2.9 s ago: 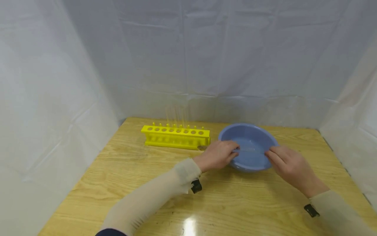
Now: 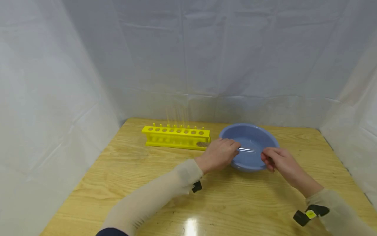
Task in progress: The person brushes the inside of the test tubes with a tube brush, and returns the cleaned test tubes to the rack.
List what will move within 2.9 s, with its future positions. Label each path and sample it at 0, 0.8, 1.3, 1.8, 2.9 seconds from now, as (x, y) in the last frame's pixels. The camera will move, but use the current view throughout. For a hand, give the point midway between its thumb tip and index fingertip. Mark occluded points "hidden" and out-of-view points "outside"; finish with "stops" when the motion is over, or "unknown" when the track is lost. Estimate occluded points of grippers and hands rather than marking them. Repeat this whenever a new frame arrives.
clear glass test tube: (228, 147) (229, 149) (232, 150) (216, 146) (208, 146)
wire-handled tube brush: (235, 148) (236, 150) (239, 151) (253, 147) (257, 141)
left hand: (232, 149) (233, 150) (234, 152) (221, 149) (215, 146)
right hand: (255, 154) (264, 152) (267, 155) (282, 152) (284, 146)

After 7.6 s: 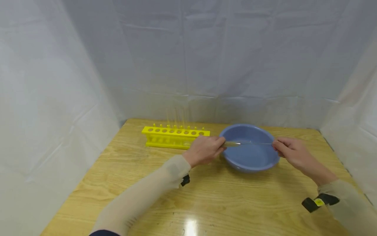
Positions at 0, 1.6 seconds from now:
clear glass test tube: (211, 144) (222, 147)
wire-handled tube brush: (244, 144) (230, 148)
right hand: (266, 146) (256, 149)

